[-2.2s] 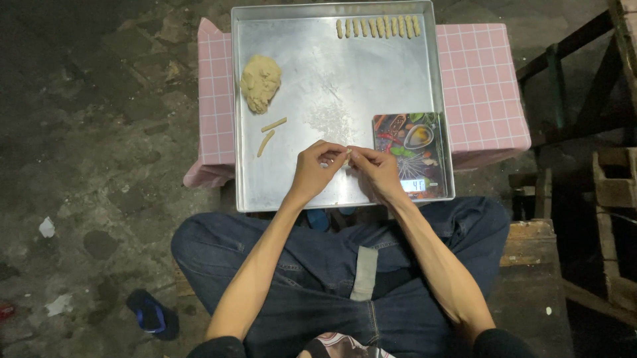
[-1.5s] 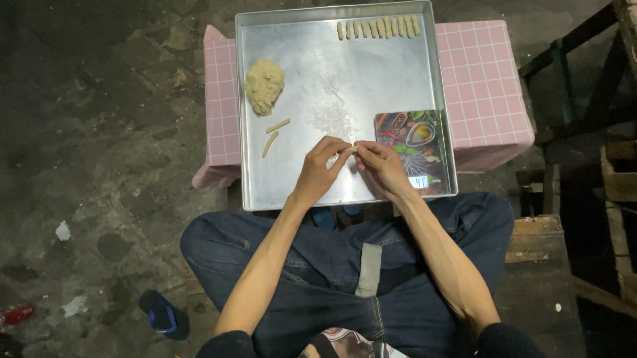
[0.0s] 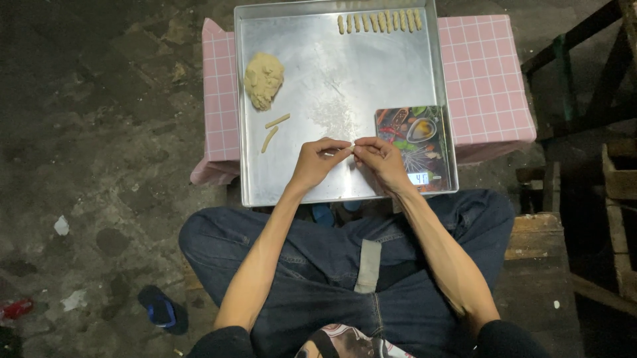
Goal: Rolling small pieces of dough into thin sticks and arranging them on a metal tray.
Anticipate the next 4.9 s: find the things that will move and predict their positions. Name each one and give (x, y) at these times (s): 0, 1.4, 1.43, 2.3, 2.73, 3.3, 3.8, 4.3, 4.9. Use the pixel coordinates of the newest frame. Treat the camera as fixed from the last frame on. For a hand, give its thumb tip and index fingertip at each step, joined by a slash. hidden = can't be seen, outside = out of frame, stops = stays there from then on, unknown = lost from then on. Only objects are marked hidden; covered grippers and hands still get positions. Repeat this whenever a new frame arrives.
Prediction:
small dough stick: (352, 147) (349, 149) (349, 149) (341, 138) (352, 94) (368, 147) (365, 149) (354, 114) (329, 30)
left hand: (352, 150)/(352, 144) (344, 147)/(346, 149) (344, 147)/(345, 150) (338, 135)/(340, 132) (347, 97)/(346, 93) (366, 154)/(365, 142) (362, 151)/(362, 145) (353, 114)/(352, 107) (319, 35)/(323, 39)
right hand: (355, 149)/(355, 143) (349, 152)/(361, 129) (349, 152)/(362, 129) (350, 156)/(368, 131) (397, 127)/(396, 118) (370, 144)/(365, 142) (366, 147)/(363, 141) (383, 133)/(383, 126) (392, 125)/(385, 128)

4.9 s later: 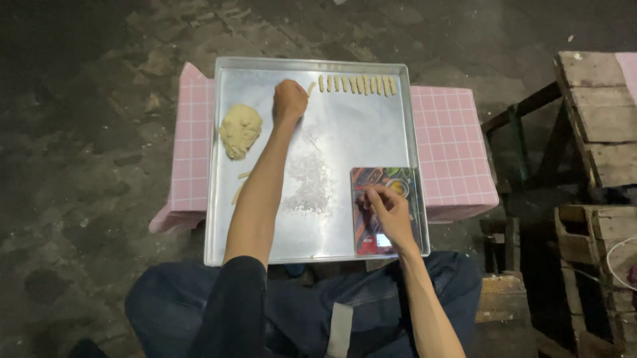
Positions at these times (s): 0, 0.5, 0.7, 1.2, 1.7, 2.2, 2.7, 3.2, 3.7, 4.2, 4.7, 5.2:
small dough stick: (244, 175) (244, 175) (244, 175) hidden hidden hidden (259, 168) (305, 189) (365, 211) (392, 206) stops
left hand: (301, 90)/(304, 93) (312, 81)/(300, 81) (310, 80)/(302, 80) (311, 85)/(309, 76) (303, 86)/(304, 86) (297, 78)/(307, 74) (256, 171)/(255, 162) (302, 192)/(302, 187) (323, 212)/(322, 201) (283, 191)/(285, 184) (290, 201)/(290, 205) unknown
right hand: (369, 190)/(361, 191) (371, 190)/(361, 194) (370, 190)/(361, 197) (371, 191)/(362, 194) (370, 189)/(361, 194) (372, 190)/(362, 196) (367, 195)/(360, 195) (334, 227)/(338, 205) (372, 215)/(370, 209) (422, 211)/(420, 204) (414, 211)/(415, 206) (459, 222)/(458, 219)

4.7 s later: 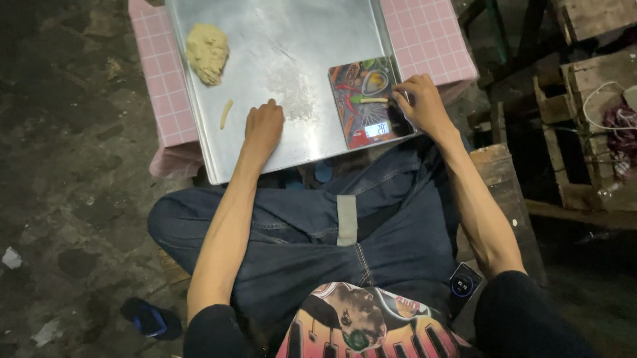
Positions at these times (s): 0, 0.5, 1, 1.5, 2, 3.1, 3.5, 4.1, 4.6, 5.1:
small dough stick: (373, 100) (373, 100) (373, 100) (373, 100) (369, 98) (283, 86) (284, 100) (285, 124) (287, 120) (290, 117)
right hand: (393, 97)/(393, 92) (436, 94)/(435, 92) (396, 105)/(396, 98) (406, 119)/(405, 109) (371, 107)/(369, 99) (260, 85)/(284, 59) (258, 104)/(275, 75) (255, 159)/(282, 136) (257, 66)/(285, 46) (264, 144)/(274, 123)

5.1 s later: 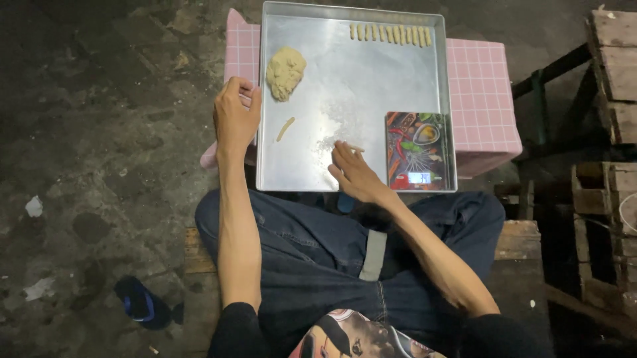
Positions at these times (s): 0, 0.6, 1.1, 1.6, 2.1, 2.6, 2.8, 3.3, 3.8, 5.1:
small dough stick: (351, 147) hidden hidden (353, 146) (353, 153) (352, 160) (356, 158) (339, 147) hidden hidden
left hand: (257, 90)/(250, 90) (259, 92)/(252, 93) (265, 92)/(257, 93) (270, 98)/(262, 98) (268, 97)/(261, 96) (289, 110)/(283, 104) (344, 157)/(339, 143) (322, 129)/(319, 129) (289, 104)/(284, 107) (293, 106)/(287, 109)
right hand: (326, 167)/(334, 148) (323, 125)/(349, 113) (322, 149)/(338, 125) (325, 163)/(348, 147) (334, 97)/(358, 82) (353, 160)/(358, 140) (368, 163)/(367, 159) (328, 158)/(344, 138) (316, 82)/(335, 58) (312, 79)/(331, 56)

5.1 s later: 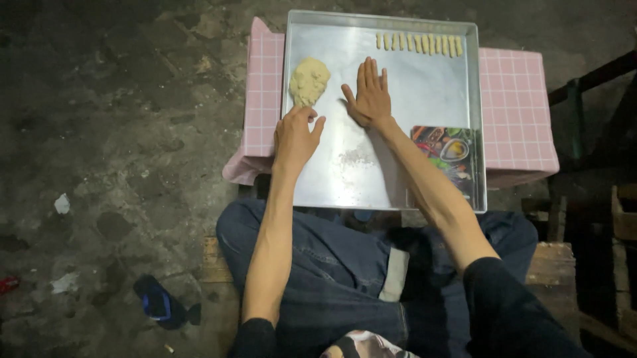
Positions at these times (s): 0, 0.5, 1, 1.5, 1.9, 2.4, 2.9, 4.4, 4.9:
small dough stick: hidden (373, 160) (362, 142) (367, 146) (372, 150) (377, 154) (376, 112) (379, 150) (381, 150)
left hand: (323, 117)/(316, 118) (330, 124)/(322, 122) (331, 126)/(324, 123) (329, 120)/(322, 118) (330, 128)/(322, 125) (333, 129)/(325, 126) (331, 123)/(323, 121) (373, 154)/(368, 154) (375, 152)/(369, 152)
right hand: (342, 86)/(361, 63) (340, 184)/(349, 160) (347, 144)/(367, 127) (345, 111)/(364, 86) (354, 171)/(368, 144) (343, 179)/(354, 154) (326, 101)/(345, 80) (385, 151)/(383, 145) (393, 153)/(392, 151)

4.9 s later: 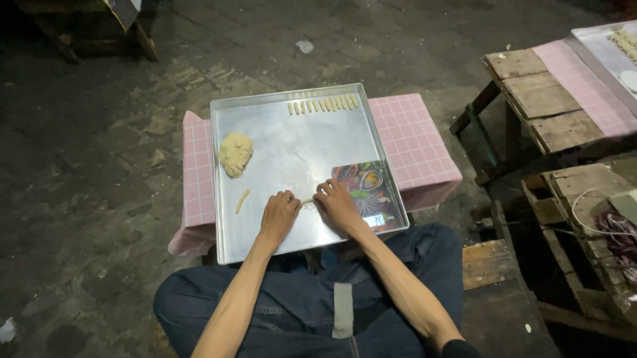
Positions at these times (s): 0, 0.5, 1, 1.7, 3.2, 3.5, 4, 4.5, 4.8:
left hand: (301, 205)/(297, 206) (301, 197)/(299, 194) (300, 196)/(297, 191) (304, 198)/(300, 192) (310, 197)/(307, 192) (310, 197)/(308, 194) (310, 207)/(310, 190) (310, 196)/(311, 190) (308, 194)/(307, 188)
right hand: (317, 202)/(316, 201) (313, 198)/(312, 192) (317, 193)/(314, 188) (317, 192)/(313, 187) (309, 194)/(310, 193) stops

